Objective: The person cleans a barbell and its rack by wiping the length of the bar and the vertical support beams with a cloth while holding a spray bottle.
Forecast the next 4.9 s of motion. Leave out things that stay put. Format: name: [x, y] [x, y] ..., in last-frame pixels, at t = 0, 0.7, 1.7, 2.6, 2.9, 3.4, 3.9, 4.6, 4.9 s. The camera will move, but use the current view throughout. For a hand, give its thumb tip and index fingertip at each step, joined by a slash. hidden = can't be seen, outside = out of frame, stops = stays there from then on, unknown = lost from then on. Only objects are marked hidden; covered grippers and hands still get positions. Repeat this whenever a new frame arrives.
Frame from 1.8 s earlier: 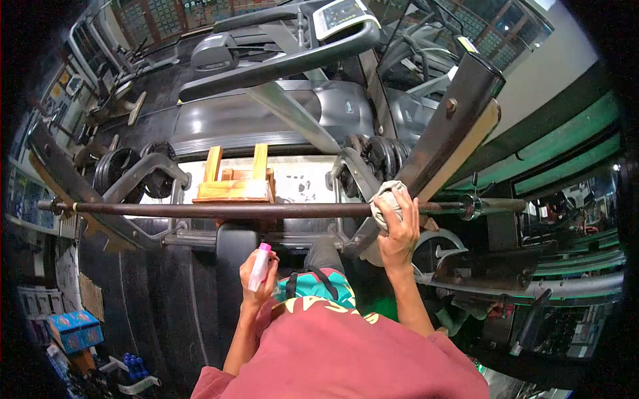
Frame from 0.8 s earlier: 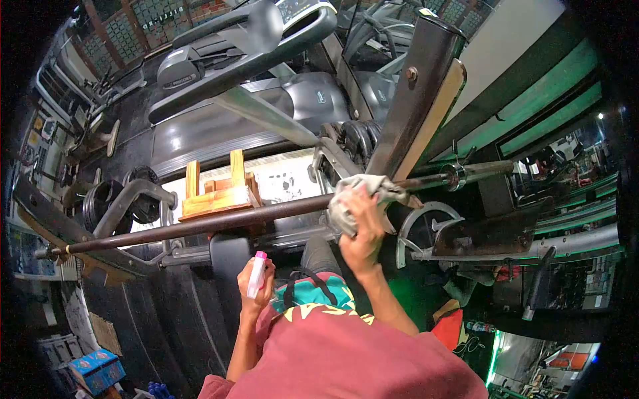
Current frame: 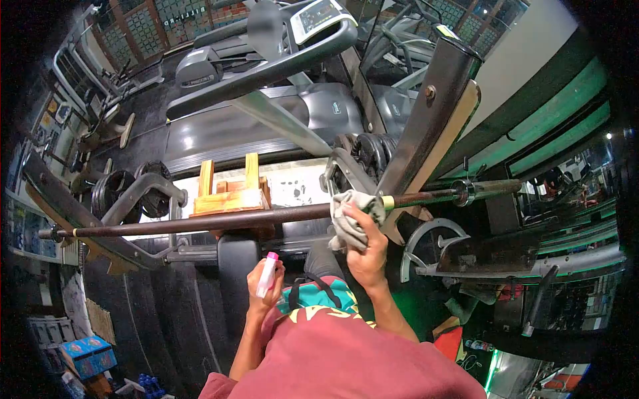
pink-topped spray bottle: [268, 276] [264, 278] [280, 277] [345, 272] [374, 270] [393, 268] [408, 262] [412, 271] [410, 284]
grey cleaning cloth: [354, 217] [409, 199] [379, 214] [463, 195] [429, 200] [469, 190] [459, 220] [449, 223] [446, 238]
left hand: [281, 269]/[279, 266] [278, 271]/[275, 267] [296, 272]/[295, 266] [361, 270]/[359, 266] [391, 265]/[391, 259] [407, 262]/[405, 255] [419, 262]/[420, 247] [419, 269]/[423, 258] [425, 281]/[419, 267]
right hand: [357, 242]/[348, 211] [404, 215]/[410, 186] [381, 233]/[380, 207] [464, 206]/[462, 185] [432, 209]/[428, 187] [466, 204]/[473, 180] [464, 223]/[467, 200] [450, 233]/[455, 210] [462, 234]/[453, 225]

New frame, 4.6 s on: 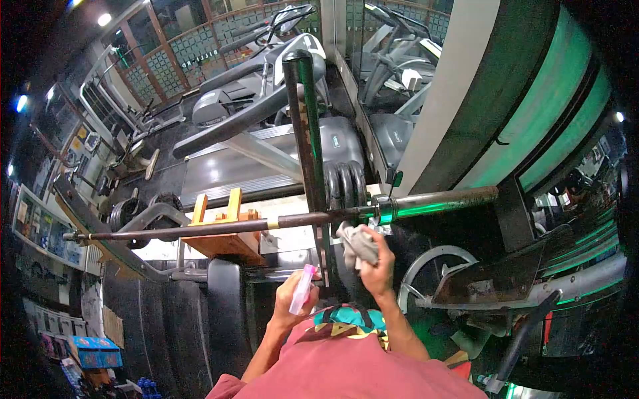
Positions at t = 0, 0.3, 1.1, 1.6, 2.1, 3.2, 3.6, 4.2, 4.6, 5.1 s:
pink-topped spray bottle: [303, 291] [294, 302] [323, 303] [375, 267] [391, 251] [437, 234] [415, 246] [388, 252] [382, 255] [369, 262]
grey cleaning cloth: [357, 244] [371, 262] [411, 227] [453, 213] [478, 216] [493, 224] [486, 213] [438, 200] [426, 203] [432, 190]
left hand: [315, 291]/[316, 279] [315, 303]/[306, 287] [340, 306]/[338, 294] [387, 270]/[382, 258] [406, 258]/[399, 246] [446, 235]/[440, 231] [428, 242]/[425, 241] [404, 245]/[401, 245] [397, 248]/[396, 248] [384, 253]/[380, 252]
right hand: [364, 256]/[362, 229] [392, 258]/[382, 248] [444, 236]/[426, 216] [476, 210]/[462, 191] [499, 213]/[489, 195] [516, 225]/[504, 209] [492, 220]/[494, 210] [439, 218]/[434, 200] [415, 222]/[415, 202] [429, 204]/[423, 180]

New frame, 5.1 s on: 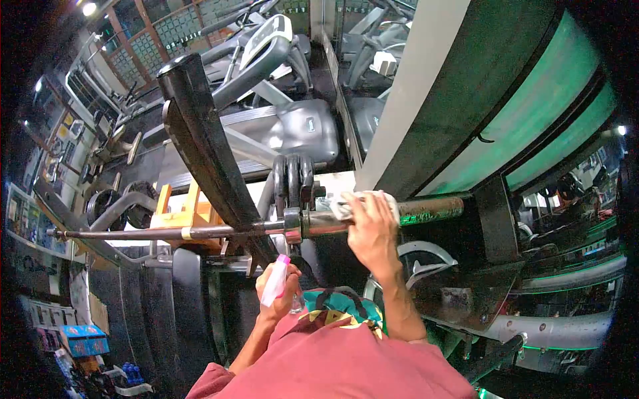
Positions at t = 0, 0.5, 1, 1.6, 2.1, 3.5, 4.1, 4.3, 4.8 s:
grey cleaning cloth: [361, 205] [341, 203] [342, 233] [312, 224] [435, 205] [396, 210] [324, 218] [387, 212] [316, 227]
right hand: [358, 221]/[350, 192] [329, 213]/[323, 192] [330, 255]/[320, 248] [310, 237]/[299, 214] [436, 222]/[439, 194] [395, 217]/[410, 200] [318, 235]/[306, 217] [385, 236]/[374, 210] [309, 250]/[298, 225]

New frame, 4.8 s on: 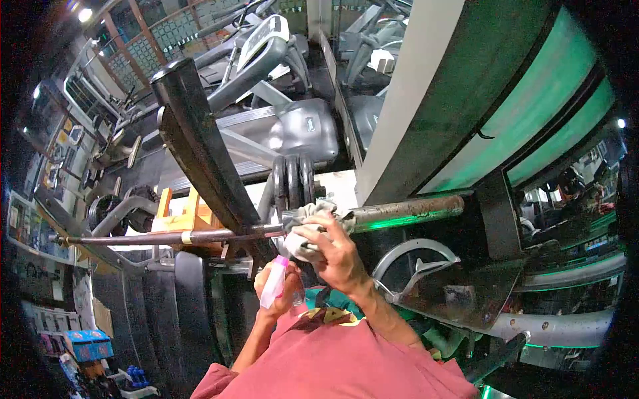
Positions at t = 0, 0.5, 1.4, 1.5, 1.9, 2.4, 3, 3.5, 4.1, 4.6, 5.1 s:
pink-topped spray bottle: [275, 283] [253, 287] [242, 275] [243, 275] [248, 274] [240, 276] [247, 283] [245, 275] [226, 274] [213, 272] [214, 245]
grey cleaning cloth: [316, 229] [291, 223] [299, 236] [298, 238] [298, 219] [295, 226] [289, 217] [282, 215] [286, 232] [274, 255] [336, 166]
left hand: [292, 273]/[291, 270] [268, 273]/[267, 270] [256, 262]/[252, 254] [256, 262]/[253, 253] [263, 261]/[260, 254] [254, 261]/[252, 257] [261, 268]/[258, 263] [261, 260]/[258, 256] [243, 261]/[238, 250] [228, 255]/[225, 252] [225, 220]/[221, 224]
right hand: [309, 253]/[297, 228] [275, 252]/[264, 236] [301, 266]/[288, 255] [308, 260]/[298, 244] [299, 247]/[276, 229] [308, 226]/[298, 197] [287, 243]/[277, 216] [289, 243]/[273, 224] [301, 255]/[281, 243] [291, 270]/[272, 257] [352, 168]/[331, 154]

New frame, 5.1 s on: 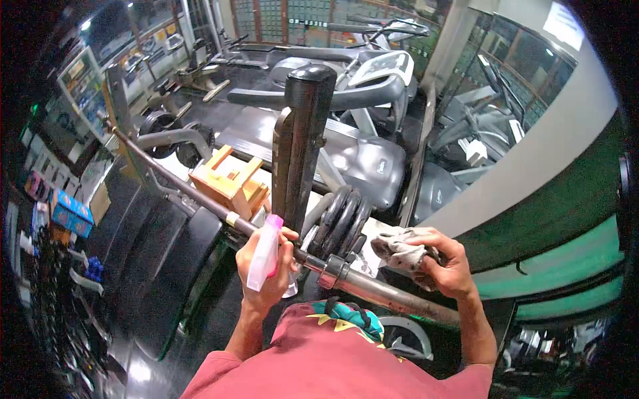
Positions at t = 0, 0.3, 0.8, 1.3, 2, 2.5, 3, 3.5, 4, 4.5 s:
pink-topped spray bottle: [267, 255] [272, 254] [283, 213] [267, 255] [262, 277] [248, 299] [237, 296] [244, 281] [245, 283] [240, 304]
grey cleaning cloth: [405, 253] [429, 227] [431, 168] [297, 113] [299, 120] [306, 153] [295, 208] [289, 98] [314, 60] [315, 172]
left hand: [290, 241]/[284, 241] [289, 239]/[284, 242] [304, 197]/[297, 197] [286, 234]/[282, 229] [281, 259]/[279, 254] [266, 286]/[264, 280] [256, 285]/[253, 278] [262, 267]/[257, 259] [261, 268]/[257, 261] [254, 292]/[250, 283]
right hand: [416, 262]/[408, 242] [443, 231]/[434, 215] [447, 171]/[447, 138] [299, 146]/[283, 134] [297, 156]/[288, 144] [310, 178]/[305, 178] [310, 218]/[300, 219] [292, 137]/[273, 128] [318, 49]/[309, 41] [304, 152]/[295, 150]

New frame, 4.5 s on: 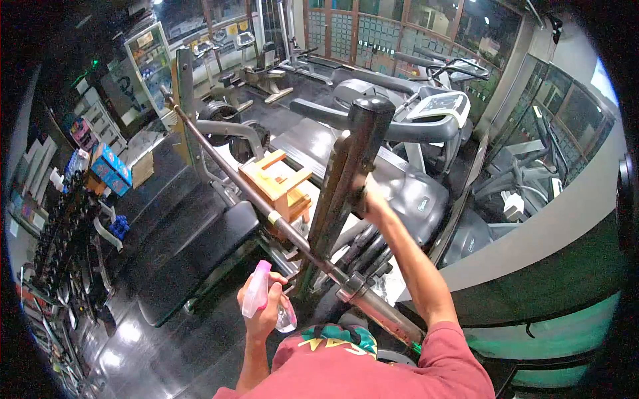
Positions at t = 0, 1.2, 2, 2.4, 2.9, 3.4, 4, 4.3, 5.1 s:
pink-topped spray bottle: [260, 292] [288, 299] [281, 310] [262, 313] [274, 309] [279, 302] [282, 301] [285, 301] [293, 299]
grey cleaning cloth: [359, 194] [363, 139] [325, 137] [291, 239] [336, 116] [297, 240] [336, 176] [326, 231] [363, 219]
left hand: [277, 285]/[275, 277] [309, 294]/[308, 288] [301, 303]/[300, 297] [281, 305]/[279, 300] [294, 304]/[293, 297] [298, 296]/[299, 290] [301, 293]/[300, 289] unknown
right hand: [354, 173]/[346, 168] [354, 152]/[354, 139] [312, 158]/[307, 149] [294, 250]/[288, 245] [328, 150]/[321, 139] [304, 254]/[299, 249] [337, 196]/[332, 189] [341, 247]/[327, 242] [364, 221]/[364, 206]

